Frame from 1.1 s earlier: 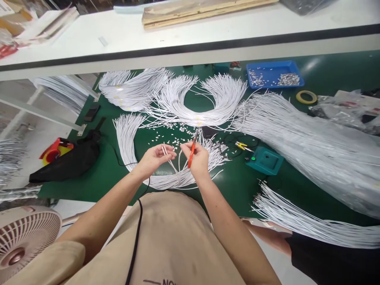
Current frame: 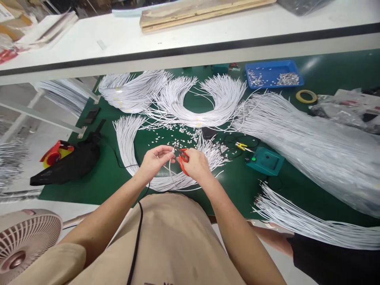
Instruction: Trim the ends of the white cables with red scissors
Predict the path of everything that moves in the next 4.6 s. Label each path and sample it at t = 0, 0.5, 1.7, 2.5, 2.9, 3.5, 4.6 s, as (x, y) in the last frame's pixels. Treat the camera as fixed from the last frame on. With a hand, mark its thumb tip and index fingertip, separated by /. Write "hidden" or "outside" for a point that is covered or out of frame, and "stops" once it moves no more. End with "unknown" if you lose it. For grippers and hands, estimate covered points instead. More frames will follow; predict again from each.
left hand: (175, 153)/(174, 151) (174, 153)/(174, 154) (176, 154)/(173, 154) (177, 162)/(174, 148) (175, 160)/(172, 148) (174, 154)/(172, 152) (174, 156)/(173, 154)
right hand: (180, 157)/(183, 159) (181, 157)/(183, 160) (178, 150)/(177, 154) (172, 149)/(170, 148) (170, 151)/(171, 151) (176, 158)/(181, 159) (181, 161)/(184, 163)

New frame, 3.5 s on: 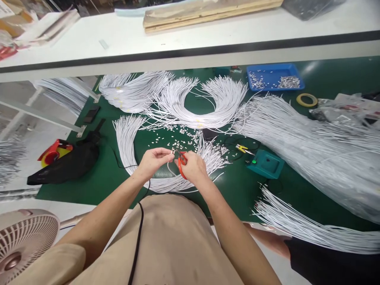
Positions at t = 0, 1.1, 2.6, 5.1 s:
red scissors: (181, 162) (181, 165) (194, 160) (241, 196)
bundle of white cables: (166, 184) (166, 186) (167, 188) (158, 184)
left hand: (175, 156)/(173, 154) (175, 158)/(174, 156) (179, 160)/(179, 165) (171, 188)/(175, 181)
right hand: (177, 160)/(182, 161) (181, 163)/(184, 165) (182, 158)/(179, 157) (194, 179)/(192, 176)

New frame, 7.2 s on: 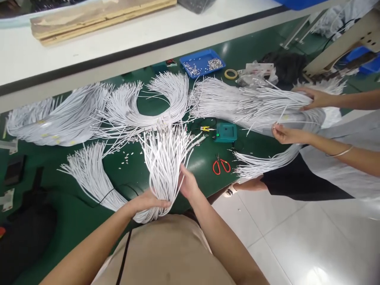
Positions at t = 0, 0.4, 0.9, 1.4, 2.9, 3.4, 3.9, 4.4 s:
red scissors: (220, 165) (220, 165) (217, 165) (216, 168) (185, 169) (192, 165) (188, 174) (186, 174)
bundle of white cables: (156, 204) (156, 212) (153, 209) (170, 200) (177, 199) (180, 195) (177, 190) (176, 190)
right hand: (181, 163)/(171, 162) (195, 166)/(180, 168) (219, 168)/(219, 166) (218, 172)/(220, 165) (177, 171)/(181, 172) (186, 161)/(185, 168) (186, 173)/(188, 174) (185, 172)/(187, 173)

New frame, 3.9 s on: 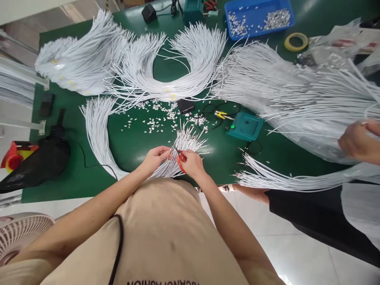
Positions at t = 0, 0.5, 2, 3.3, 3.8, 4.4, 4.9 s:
red scissors: (180, 158) (177, 158) (185, 149) (224, 152) (228, 156) stops
bundle of white cables: (157, 171) (157, 170) (158, 169) (167, 167) (168, 172) (150, 182) (113, 186)
left hand: (172, 151)/(172, 152) (171, 152)/(170, 152) (174, 151)/(172, 156) (177, 151)/(173, 148) (180, 170)/(178, 162) (168, 179)/(170, 167) (133, 176)/(145, 158)
right hand: (177, 157)/(180, 159) (176, 156)/(179, 158) (174, 148)/(176, 150) (221, 153)/(227, 154) (180, 164)/(180, 161) (167, 163)/(173, 157) (123, 163)/(131, 150)

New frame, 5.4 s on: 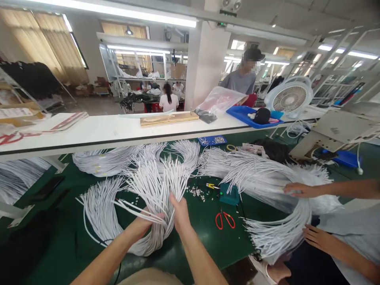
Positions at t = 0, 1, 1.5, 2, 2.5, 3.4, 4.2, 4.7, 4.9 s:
bundle of white cables: (154, 231) (160, 230) (163, 230) (163, 233) (162, 235) (157, 233) (160, 235) stops
left hand: (162, 215)/(164, 203) (155, 211)/(156, 211) (166, 216)/(169, 204) (168, 216)/(165, 200) (163, 215)/(162, 199) (163, 216)/(166, 200) stops
right hand: (171, 198)/(169, 192) (185, 191)/(178, 183) (185, 193)/(179, 185) (177, 198)/(175, 188) (173, 200)/(172, 190) (175, 200)/(173, 191) stops

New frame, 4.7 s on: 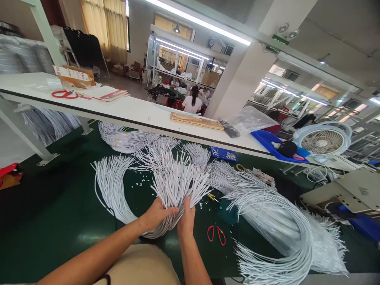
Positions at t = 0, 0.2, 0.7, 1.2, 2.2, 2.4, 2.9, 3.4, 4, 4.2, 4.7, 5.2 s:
left hand: (178, 209)/(180, 196) (178, 208)/(180, 195) (179, 207)/(179, 194) (177, 204)/(177, 192) (172, 205)/(176, 187) (171, 206)/(176, 187) (168, 205)/(174, 188) (167, 207)/(173, 189) (166, 207)/(174, 190) (167, 206)/(173, 188) (171, 205)/(176, 192) (168, 206)/(175, 191)

